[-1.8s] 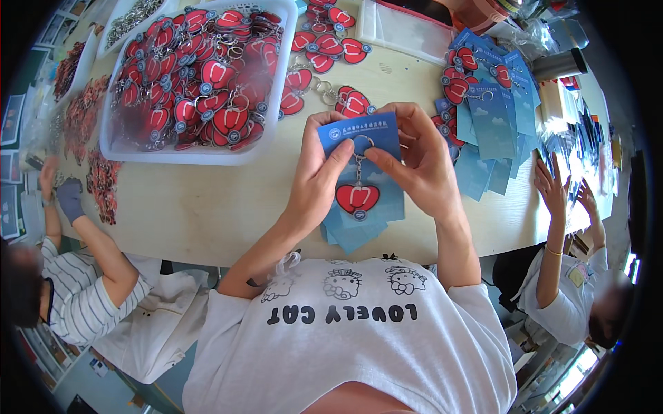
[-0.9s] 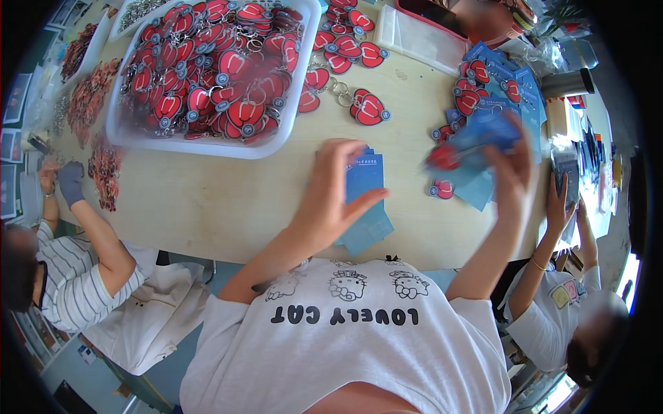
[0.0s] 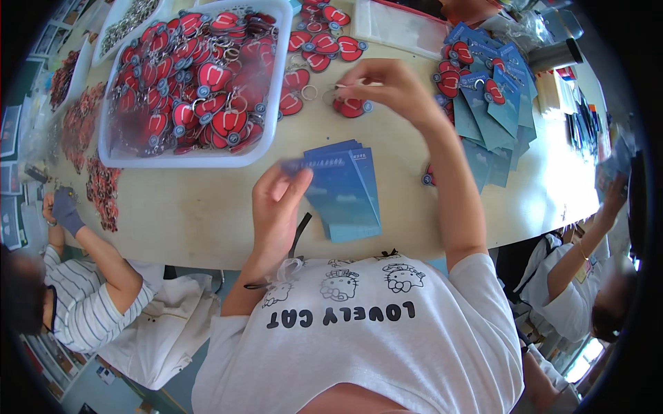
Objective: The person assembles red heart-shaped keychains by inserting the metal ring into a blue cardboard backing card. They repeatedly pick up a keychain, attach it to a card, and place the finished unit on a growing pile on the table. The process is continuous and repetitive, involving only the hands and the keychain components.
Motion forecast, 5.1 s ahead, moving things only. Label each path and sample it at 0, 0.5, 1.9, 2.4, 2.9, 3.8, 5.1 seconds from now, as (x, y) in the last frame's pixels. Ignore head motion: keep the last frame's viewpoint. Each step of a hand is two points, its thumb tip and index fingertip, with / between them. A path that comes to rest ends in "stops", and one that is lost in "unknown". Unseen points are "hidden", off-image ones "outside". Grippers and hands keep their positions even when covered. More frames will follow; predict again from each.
blue backing card: (337, 191) (347, 143) (501, 101) (501, 101) (501, 101) (501, 101) hidden
red heart keychain: (350, 106) (367, 159) (487, 90) stops
blue backing card: (362, 195) (362, 195) (345, 191) (319, 174) (337, 170) (394, 146) (508, 92)
red heart keychain: hidden hidden (356, 116) (389, 138) (376, 178) (374, 178) hidden
blue backing card: hidden hidden hidden (351, 200) (351, 200) (351, 200) (314, 199)
left hand: (306, 170)/(309, 162) (337, 123)/(331, 124) (343, 182)/(315, 146) (313, 163)/(303, 148) (336, 159)/(326, 144) (357, 163)/(342, 131) (301, 193)/(293, 184)
right hand: (349, 92)/(353, 92) (374, 131)/(381, 122) (412, 136)/(415, 122) (416, 130)/(419, 124) (387, 156)/(395, 146) (421, 130)/(428, 108) (312, 104)/(319, 97)

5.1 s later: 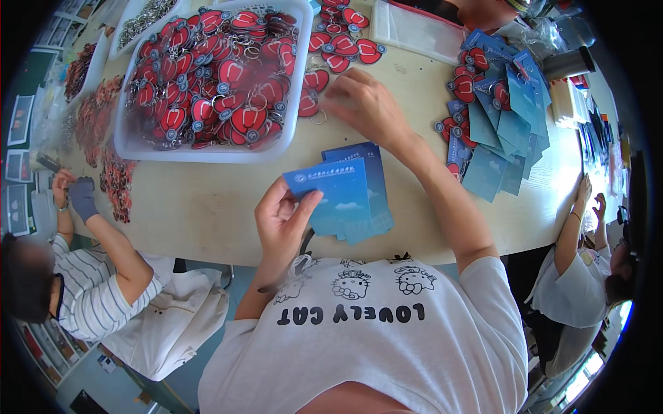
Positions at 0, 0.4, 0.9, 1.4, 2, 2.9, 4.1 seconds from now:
blue backing card: (331, 199) (322, 186) (378, 143) (368, 140) (538, 108) (531, 95) (531, 95)
red heart keychain: (308, 105) (319, 111) (398, 164) (371, 175) (536, 117) (529, 107) (529, 107)
blue backing card: (371, 186) (371, 186) (371, 186) (371, 186) (371, 186) (355, 188) (350, 135)
red heart keychain: (316, 80) (316, 80) (316, 80) (316, 80) (316, 80) (316, 80) (414, 154)
left hand: (319, 192)/(312, 183) (301, 184)/(294, 171) (373, 134)/(373, 125) (359, 137)/(358, 120) (338, 187)/(311, 156) (319, 180)/(318, 179) (329, 115)/(327, 111)
right hand: (331, 105)/(338, 98) (361, 105)/(366, 95) (395, 133)/(407, 121) (383, 138)/(396, 102) (557, 97)/(562, 81) (333, 82)/(332, 77) (395, 136)/(402, 133)

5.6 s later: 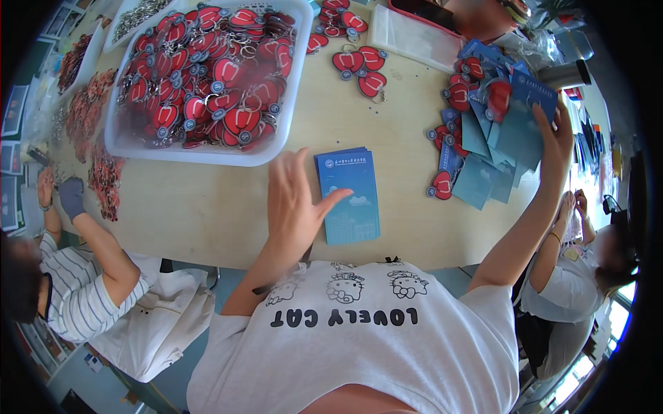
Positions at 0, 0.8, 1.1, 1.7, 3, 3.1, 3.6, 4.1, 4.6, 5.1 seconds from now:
blue backing card: (526, 119) (515, 100) (515, 100) (515, 100) hidden hidden hidden hidden hidden hidden
blue backing card: (349, 197) (341, 194) (324, 193) (374, 159) (532, 121) (534, 118) (528, 107) stops
red heart keychain: (372, 84) (371, 85) (395, 123) (385, 194) (504, 108) (519, 95) (519, 78) stops
blue backing card: hidden hidden (352, 202) (352, 202) (352, 202) (338, 193) (329, 199) (331, 199) (336, 126) (355, 143)
red heart keychain: (347, 61) (347, 61) (347, 61) (347, 61) (347, 61) (347, 61) (349, 78) (400, 122) (382, 156) (375, 175)
left hand: (345, 188)/(312, 149) (322, 177)/(308, 173) (308, 175)/(305, 165) (365, 156)/(362, 133) (338, 186)/(311, 151) (338, 186)/(313, 158) (328, 179)/(322, 168) (322, 181)/(320, 173) (325, 126)/(317, 112) (353, 139)/(347, 120)
right hand: (532, 108)/(543, 96) (394, 108)/(398, 101) (417, 132)/(422, 126) (381, 146)/(394, 141) (541, 110)/(551, 83) (545, 101)/(555, 80) (360, 94)/(355, 76) (385, 127)/(385, 118) (405, 129)/(411, 120) (372, 133)/(396, 113)

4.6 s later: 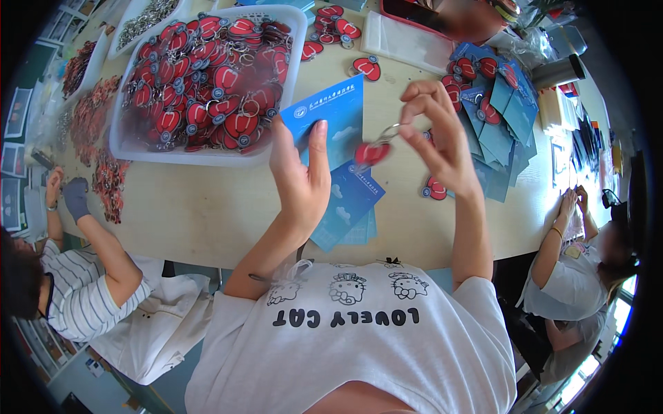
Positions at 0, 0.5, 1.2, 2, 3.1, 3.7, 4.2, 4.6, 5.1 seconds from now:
blue backing card: (329, 126) (348, 142) (358, 152) (514, 94) hidden hidden hidden hidden hidden
red heart keychain: (372, 152) (364, 169) (358, 186) hidden hidden hidden hidden hidden hidden
blue backing card: (347, 203) (347, 203) (347, 203) (344, 204) (353, 154) (350, 150) (353, 152) (359, 160) (515, 122)
red heart keychain: (367, 68) (367, 68) (367, 68) (363, 65) (377, 175) (359, 183) (361, 191) (363, 196) (496, 153)
left hand: (319, 127)/(312, 114) (346, 138)/(340, 121) (367, 156)/(343, 109) (338, 195)/(321, 163) (344, 150)/(340, 125) (344, 149)/(344, 126) (347, 150)/(338, 118) (355, 153)/(346, 131) (417, 202)/(435, 126)
right hand: (397, 128)/(403, 120) (363, 132)/(386, 112) (373, 149)/(391, 98) (359, 83)/(364, 74) (378, 129)/(383, 123) (367, 139)/(397, 100) (376, 145)/(401, 93) (371, 160)/(386, 108) (512, 120)/(524, 86)

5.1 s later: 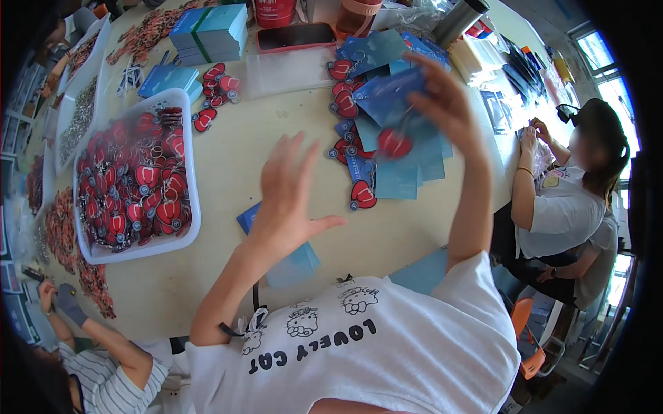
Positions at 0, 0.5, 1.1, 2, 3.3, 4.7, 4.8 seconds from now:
blue backing card: (399, 103) (412, 66) hidden hidden hidden hidden hidden
red heart keychain: (394, 143) (422, 85) (423, 84) (423, 84) (423, 84) hidden hidden
blue backing card: (278, 245) (278, 245) (278, 245) (271, 244) (228, 210) (398, 74) (394, 86)
red heart keychain: hidden hidden hidden (272, 177) (263, 218) (394, 75) (390, 81)
blue backing card: hidden hidden hidden hidden (270, 261) (270, 245) (267, 245)
red heart keychain: hidden hidden hidden (285, 144) (297, 118) stops
bunch of red heart keychains: (218, 87) (218, 87) (220, 94) (232, 170) stops
pile of carded keychains: (392, 122) (393, 100) (397, 99) (368, 110) stops
left hand: (343, 220)/(325, 146) (417, 165)/(412, 109) (420, 171)/(419, 126) (266, 231)/(235, 219) (242, 194)/(236, 185) (268, 232)/(238, 218) (264, 232)/(237, 221)
right hand: (408, 98)/(405, 58) (409, 58)/(395, 44) (208, 107)/(211, 72) (299, 149)/(292, 129) (265, 184)/(265, 174) (403, 66)/(408, 46) (331, 110)/(329, 95)

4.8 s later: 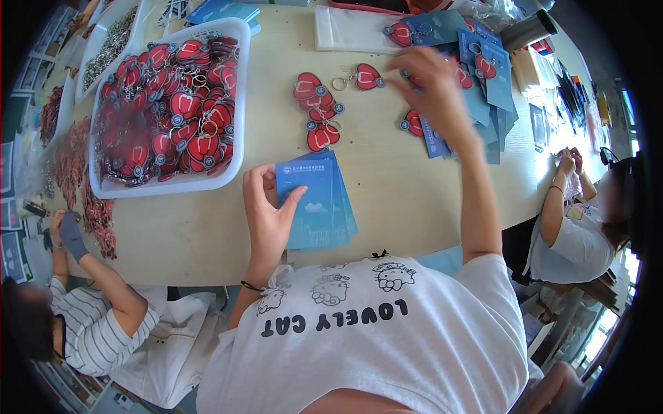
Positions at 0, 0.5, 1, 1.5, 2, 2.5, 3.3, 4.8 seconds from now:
blue backing card: (305, 203) (296, 201) (298, 198) (307, 161) (303, 167) (482, 71) (473, 72) hidden
red heart keychain: (368, 77) (368, 83) (361, 162) (325, 189) (324, 202) (458, 70) hidden hidden
blue backing card: hidden hidden hidden (261, 155) (261, 155) (286, 175) (297, 148) (506, 75)
red heart keychain: (316, 98) (316, 98) (316, 98) (316, 98) (316, 98) (316, 98) (362, 172) (488, 74)
left hand: (303, 187)/(275, 170) (285, 187)/(268, 176) (284, 184)/(274, 176) (305, 162)/(297, 142) (300, 161)/(292, 133) (284, 171)/(246, 149) (292, 153)/(283, 139) (307, 203)/(277, 175)
right hand: (400, 77)/(403, 61) (377, 80)/(379, 72) (374, 147)/(376, 140) (328, 137)/(333, 129) (330, 143)/(330, 92) (505, 60)/(517, 38) (359, 135)/(359, 121) (519, 66)/(529, 50)

